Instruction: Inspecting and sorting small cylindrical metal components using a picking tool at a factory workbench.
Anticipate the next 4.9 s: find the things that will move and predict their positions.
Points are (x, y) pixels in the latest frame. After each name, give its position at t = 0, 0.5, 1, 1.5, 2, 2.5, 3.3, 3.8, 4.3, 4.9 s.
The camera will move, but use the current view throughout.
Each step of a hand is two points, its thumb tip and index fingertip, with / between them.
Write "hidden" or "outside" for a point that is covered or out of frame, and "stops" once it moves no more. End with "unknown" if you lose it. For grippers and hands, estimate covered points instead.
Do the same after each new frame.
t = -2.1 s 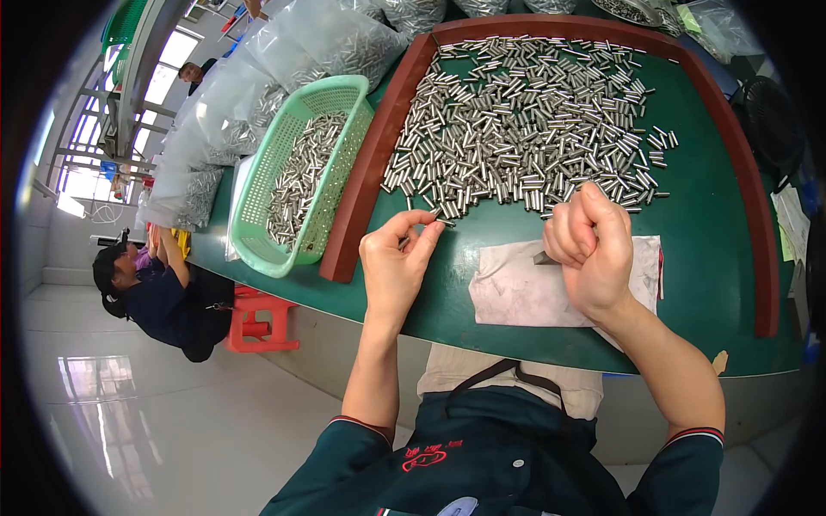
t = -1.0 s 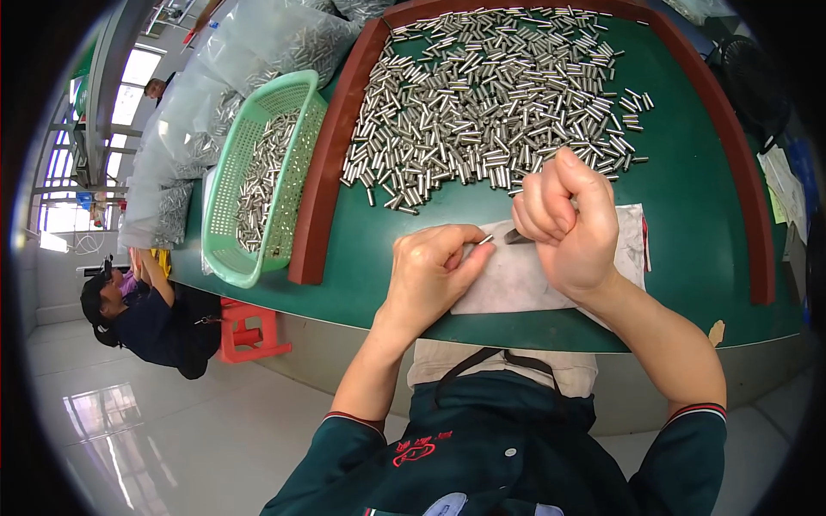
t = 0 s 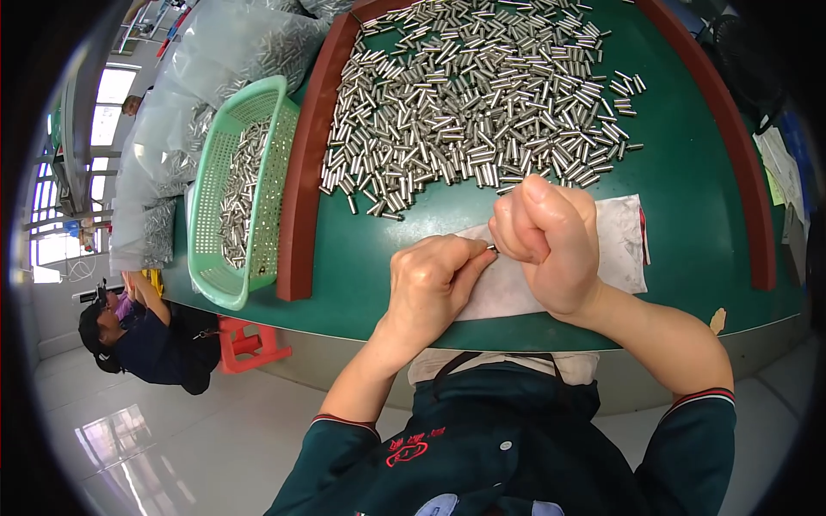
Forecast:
small steel cylinder: (490, 248) (406, 216) (149, 243) hidden hidden hidden hidden hidden hidden hidden
small steel cylinder: (392, 217) (392, 217) (392, 217) (396, 217) (440, 231) (485, 247) (491, 247) (489, 247) (424, 229) hidden
left hand: (483, 257)/(475, 255) (390, 216)/(410, 219) (150, 234)/(164, 221) (387, 228)/(377, 223) (448, 257)/(445, 252) (477, 257)/(470, 253) (481, 257)/(472, 255) (480, 257)/(471, 255) (405, 227)/(428, 215) (430, 186)/(424, 178)
right hand: (527, 178)/(544, 250) (541, 170)/(558, 239) (534, 176)/(551, 245) unknown

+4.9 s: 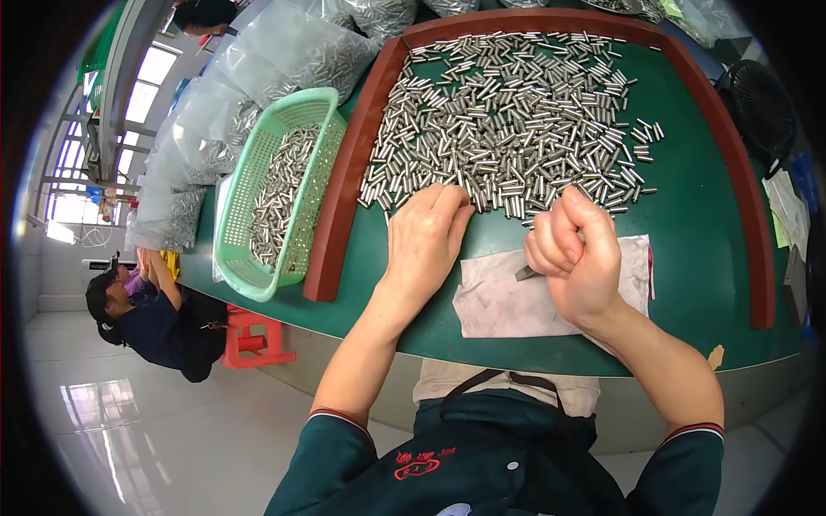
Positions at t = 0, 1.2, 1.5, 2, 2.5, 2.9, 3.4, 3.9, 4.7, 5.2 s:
dark metal picking tool: (525, 273) (532, 268) (539, 265) (549, 262) (539, 264) (539, 264) (540, 264) (538, 264) stops
small steel cylinder: hidden hidden (515, 273) (511, 266) (458, 236) (444, 243) hidden hidden hidden hidden
small steel cylinder: hidden hidden hidden hidden hidden hidden (482, 198) (516, 267) (519, 265) (462, 235)
right hand: (570, 190)/(577, 254) (578, 193)/(585, 259) (561, 212)/(569, 279) (585, 188)/(589, 254) (583, 187)/(587, 253) unknown

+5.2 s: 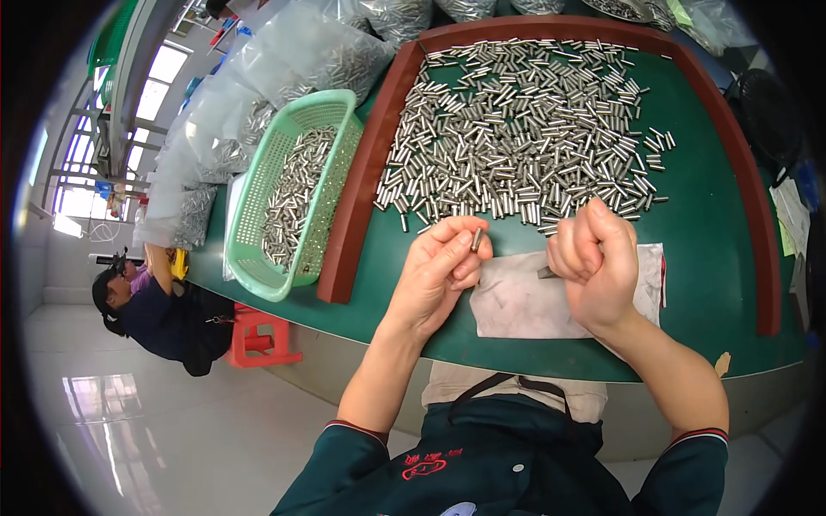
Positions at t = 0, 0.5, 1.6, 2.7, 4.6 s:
small steel cylinder: (476, 240) (457, 240) hidden hidden hidden
left hand: (463, 235)/(480, 226) (455, 220)/(471, 227) (487, 234)/(478, 235) (431, 252)/(425, 244) (471, 217)/(476, 240)

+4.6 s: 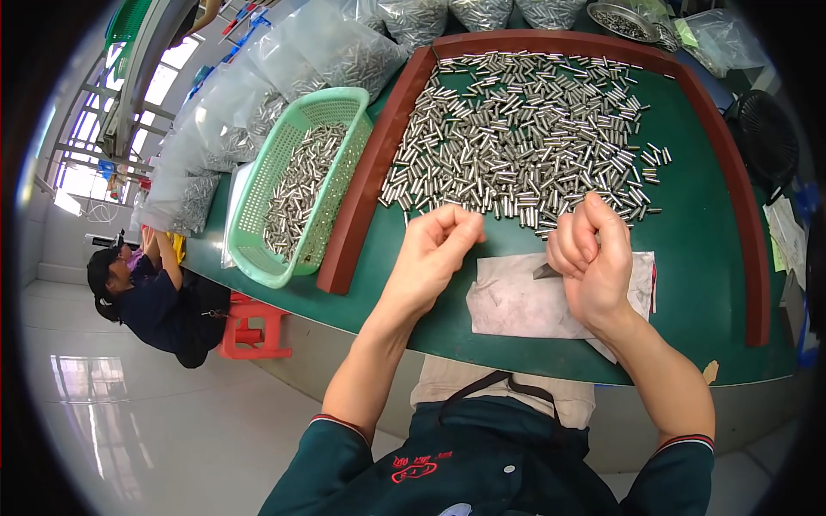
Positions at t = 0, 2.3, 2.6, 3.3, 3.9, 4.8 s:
small steel cylinder: hidden (502, 232) (528, 271) (527, 271) (527, 272) (489, 229)
left hand: (473, 218)/(476, 240) (489, 229)/(501, 228) (511, 274)/(508, 268) (512, 277)/(511, 270) (516, 277)/(510, 273) (475, 217)/(493, 221)

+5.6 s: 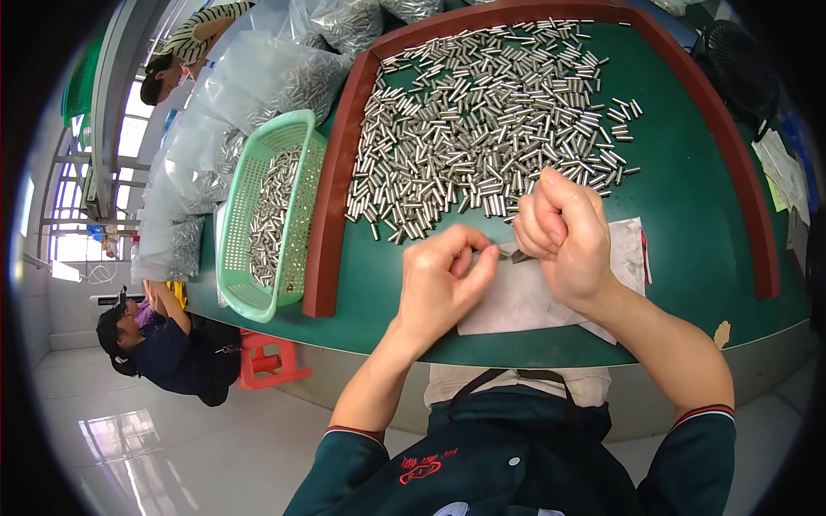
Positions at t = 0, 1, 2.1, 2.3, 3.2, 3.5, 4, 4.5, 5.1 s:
small steel cylinder: (503, 253) (505, 265) (504, 263) (456, 248) hidden hidden hidden hidden hidden
left hand: (482, 252)/(475, 250) (491, 274)/(486, 272) (489, 270)/(484, 269) (450, 252)/(452, 251) (459, 214)/(452, 215) (469, 212)/(459, 210) (486, 271)/(488, 260) stops

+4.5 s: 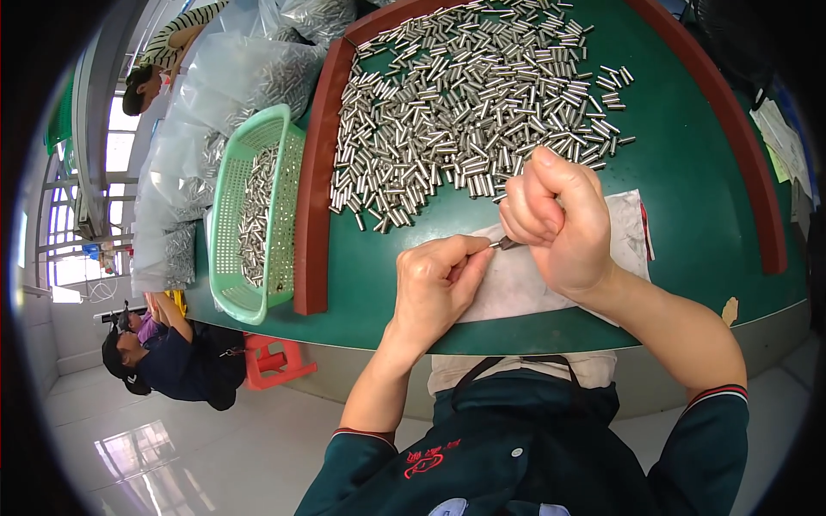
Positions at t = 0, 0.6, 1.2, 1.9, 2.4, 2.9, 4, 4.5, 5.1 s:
small steel cylinder: (494, 244) (495, 245) (429, 231) hidden hidden hidden hidden hidden hidden
small steel cylinder: hidden hidden hidden hidden (495, 258) (497, 255) (433, 240) (422, 233) hidden
left hand: (480, 254)/(477, 249) (483, 255)/(480, 248) (418, 231)/(431, 216) (419, 195)/(409, 193) (480, 272)/(481, 261) (485, 266)/(481, 260) (429, 249)/(430, 244) (406, 233)/(421, 218) (390, 221)/(400, 231)
right hand: (539, 151)/(561, 223) (520, 175)/(545, 240) (528, 162)/(549, 230) (524, 161)/(549, 228) (524, 157)/(549, 225) (537, 155)/(563, 228) (523, 164)/(548, 232) (524, 159)/(552, 224) (528, 156)/(555, 221)

